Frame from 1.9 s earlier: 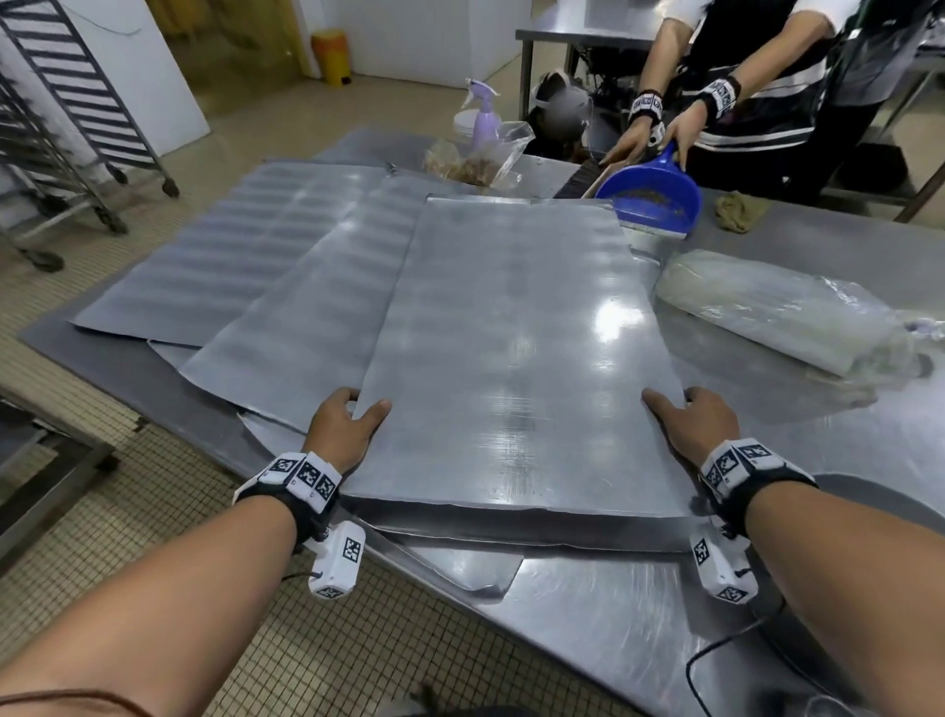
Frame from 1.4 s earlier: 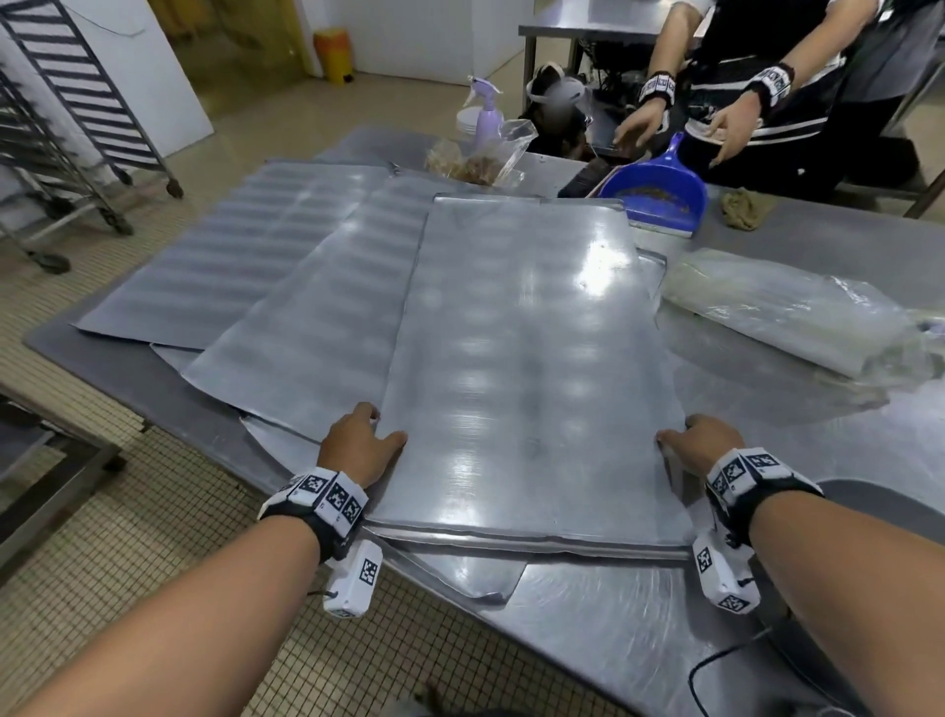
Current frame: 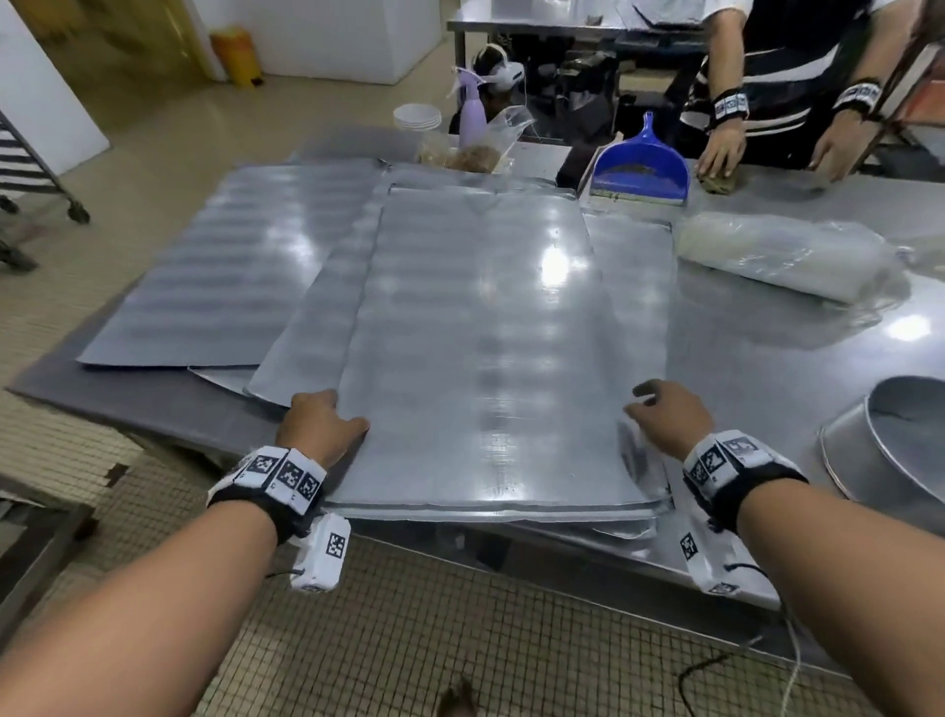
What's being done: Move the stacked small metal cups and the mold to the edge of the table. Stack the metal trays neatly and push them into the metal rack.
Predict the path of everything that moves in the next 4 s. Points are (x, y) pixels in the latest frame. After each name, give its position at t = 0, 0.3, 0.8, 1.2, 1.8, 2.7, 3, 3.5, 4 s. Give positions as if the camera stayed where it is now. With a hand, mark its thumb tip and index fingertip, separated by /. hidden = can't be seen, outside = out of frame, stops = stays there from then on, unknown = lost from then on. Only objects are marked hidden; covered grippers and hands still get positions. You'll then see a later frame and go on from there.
flat metal tray: (484, 337) (488, 342) (513, 367) (501, 356) (490, 350) (545, 442) (553, 448) (557, 457) (531, 451)
left hand: (366, 421)/(345, 419) (453, 532)/(438, 494) (455, 542)/(433, 534) (359, 449)/(316, 421) (364, 416)/(347, 408) (399, 543)/(373, 527) (410, 549)/(385, 541) (411, 559)/(391, 556) (338, 584)/(320, 576)
right hand: (625, 407)/(632, 394) (528, 531)/(539, 494) (559, 527)/(570, 526) (642, 433)/(664, 425) (628, 415)/(650, 412) (722, 517)/(717, 493) (731, 496)/(729, 510) (723, 507)/(729, 514) (726, 469)/(738, 476)

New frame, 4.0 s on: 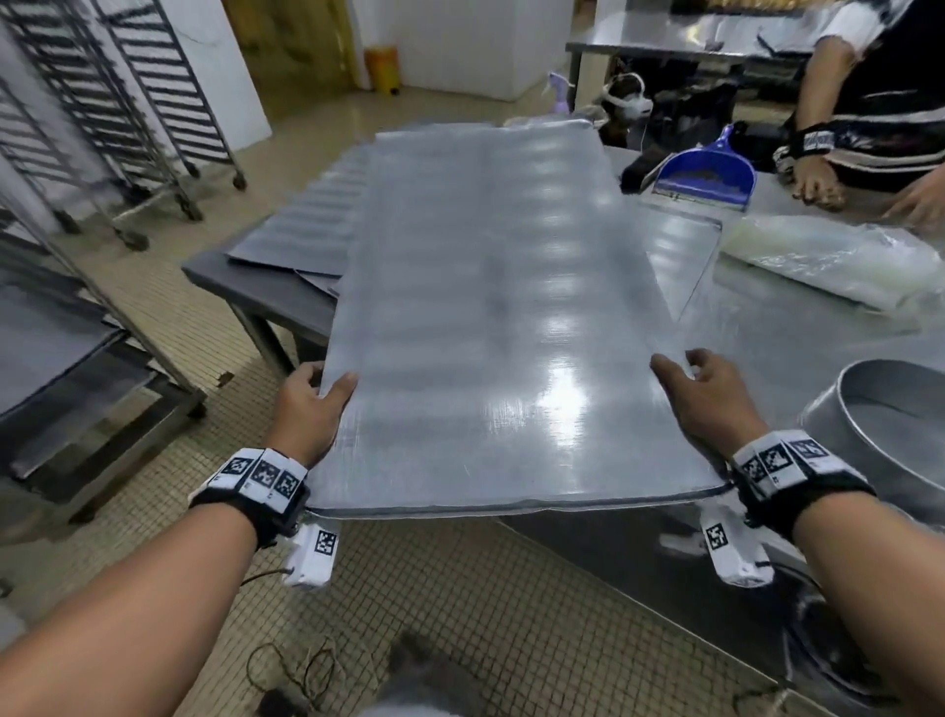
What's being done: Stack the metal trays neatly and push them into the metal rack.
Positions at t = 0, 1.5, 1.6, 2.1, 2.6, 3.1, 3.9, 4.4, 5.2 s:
flat metal tray: (502, 310) outside outside outside outside outside outside outside outside
left hand: (353, 373)/(343, 369) outside outside outside outside outside outside outside outside
right hand: (654, 355)/(668, 370) (34, 157)/(81, 162) (30, 153)/(78, 158) (5, 166)/(68, 182) outside outside outside outside outside

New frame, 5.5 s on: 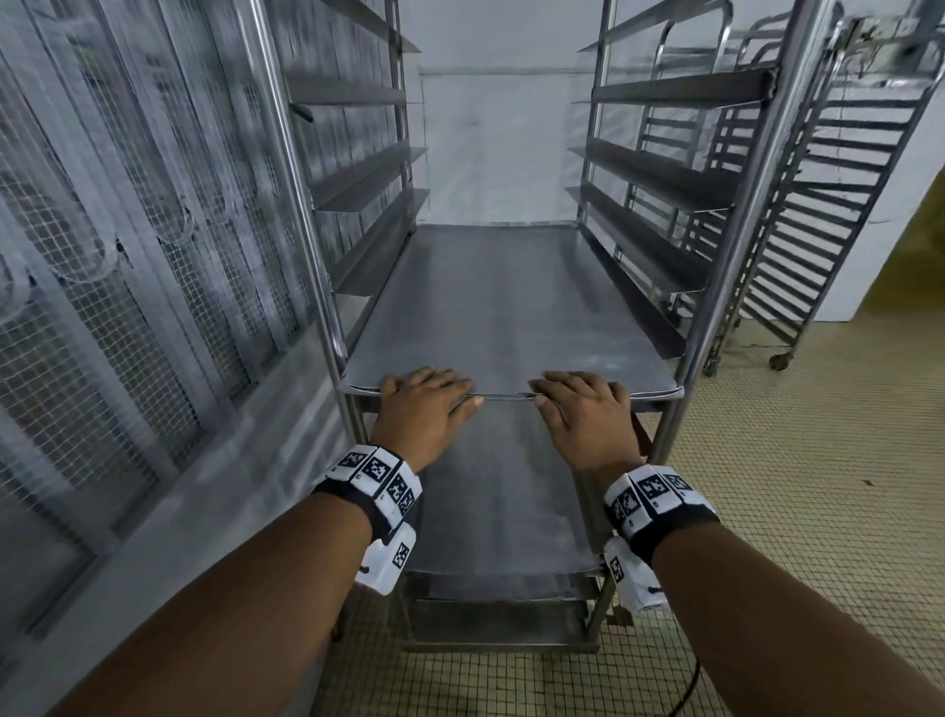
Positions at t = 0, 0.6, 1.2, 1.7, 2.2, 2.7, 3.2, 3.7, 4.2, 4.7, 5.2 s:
flat metal tray: (502, 303) (506, 263) (488, 268) (488, 268) hidden hidden hidden hidden hidden hidden hidden
left hand: (479, 397)/(471, 383) (479, 344)/(471, 344) (515, 394)/(498, 363) (862, 695)/(848, 671) unknown
right hand: (542, 396)/(534, 384) (531, 344)/(526, 339) (582, 416)/(590, 395) outside unknown

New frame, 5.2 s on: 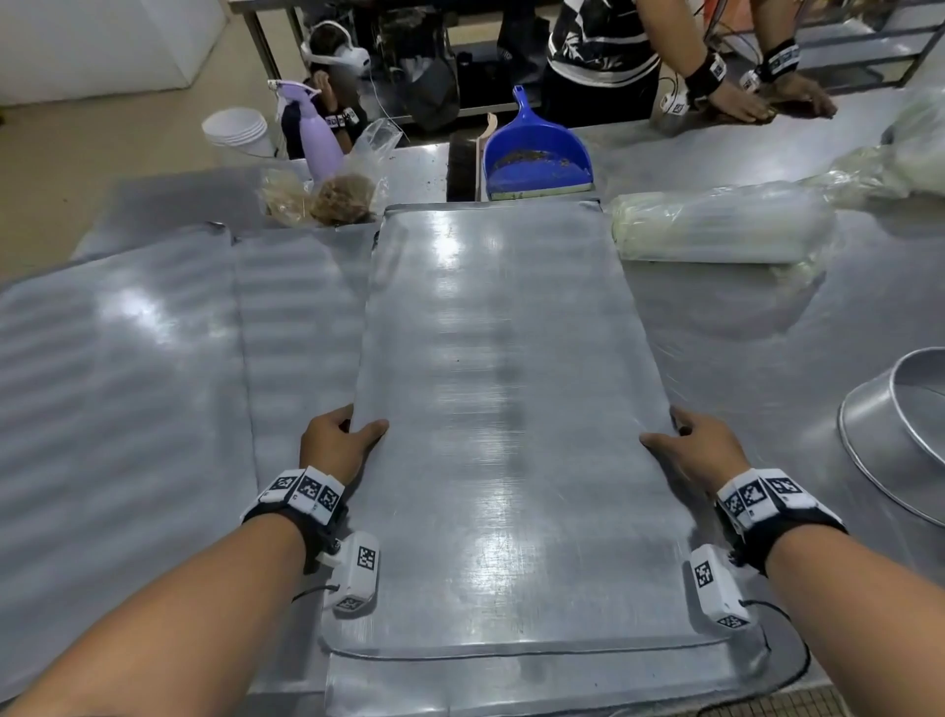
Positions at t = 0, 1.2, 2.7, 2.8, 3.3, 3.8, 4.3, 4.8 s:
flat metal tray: (509, 414) (518, 433) (587, 573) (578, 557) (585, 546) (598, 573) (616, 626) (577, 582)
flat metal tray: (532, 680) (532, 680) hidden hidden (614, 714) outside outside outside
left hand: (385, 422)/(370, 412) (457, 540)/(425, 521) outside/(452, 698) outside/(361, 714) outside outside outside outside/(404, 692)
right hand: (642, 439)/(650, 422) (642, 484)/(639, 466) (701, 684)/(702, 634) (761, 615)/(785, 564) (779, 650)/(786, 605) (783, 687)/(790, 611) outside/(812, 634) (788, 682)/(817, 622)

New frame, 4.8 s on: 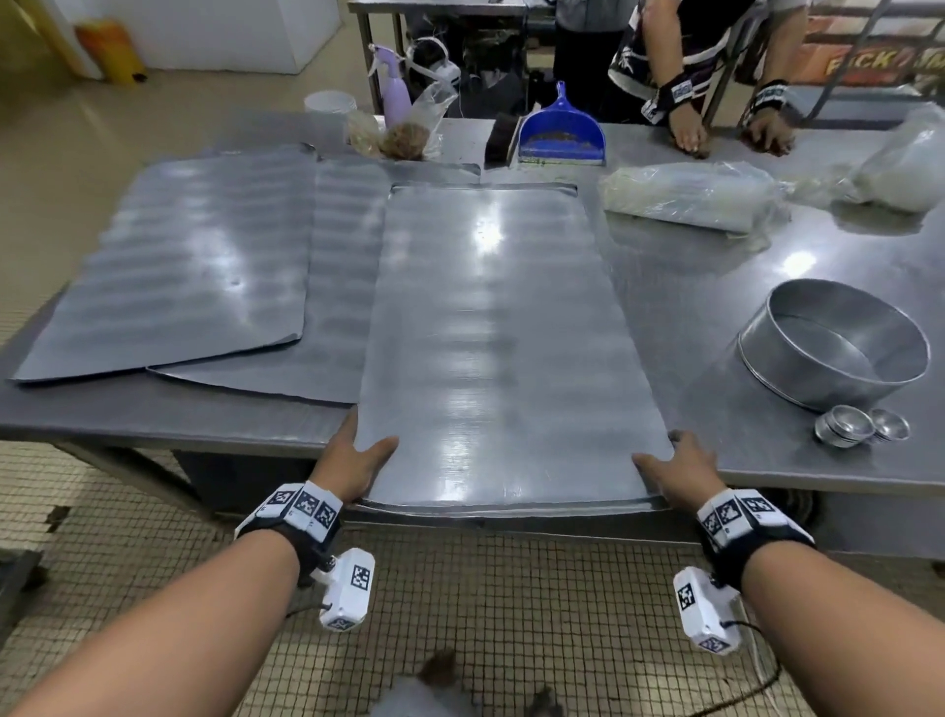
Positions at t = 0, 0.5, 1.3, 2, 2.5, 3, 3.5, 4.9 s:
flat metal tray: (498, 337) (503, 337) (561, 405) (552, 402) (558, 429) (562, 430) (560, 436) outside
flat metal tray: (509, 512) (510, 518) (578, 618) (568, 630) (575, 686) (573, 674) (579, 677) outside
left hand: (395, 439)/(376, 405) (396, 439)/(379, 402) (441, 535)/(417, 488) (424, 481)/(405, 458) (424, 504)/(405, 490) (421, 504)/(397, 494) (400, 516)/(385, 509) unknown
right hand: (635, 457)/(673, 437) (636, 471)/(670, 442) (705, 562)/(720, 504) (702, 494)/(716, 481) (714, 517)/(714, 523) (716, 512)/(721, 517) (732, 501)/(730, 498) outside

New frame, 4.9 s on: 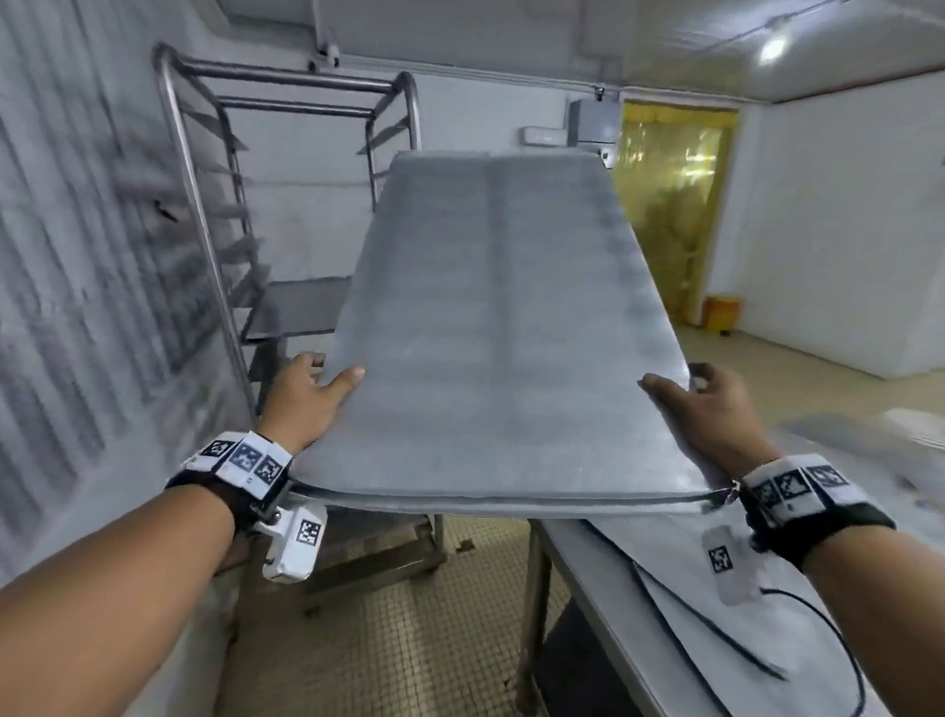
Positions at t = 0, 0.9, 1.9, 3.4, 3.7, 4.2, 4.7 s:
flat metal tray: (505, 318) (421, 460) (354, 416) (344, 369) (343, 370) (346, 351) (347, 352)
flat metal tray: (505, 507) (468, 611) (375, 527) (355, 424) (354, 424) hidden hidden
left hand: (367, 364)/(338, 369) (297, 547)/(266, 560) (275, 466)/(248, 482) (277, 385)/(270, 392) (278, 383)/(262, 394) (338, 388)/(322, 394) (345, 396)/(336, 405)
right hand: (641, 376)/(661, 378) (535, 468)/(549, 472) (442, 431)/(461, 437) (404, 364)/(419, 367) (403, 363)/(417, 368) (379, 371)/(387, 378) (380, 392)/(385, 391)

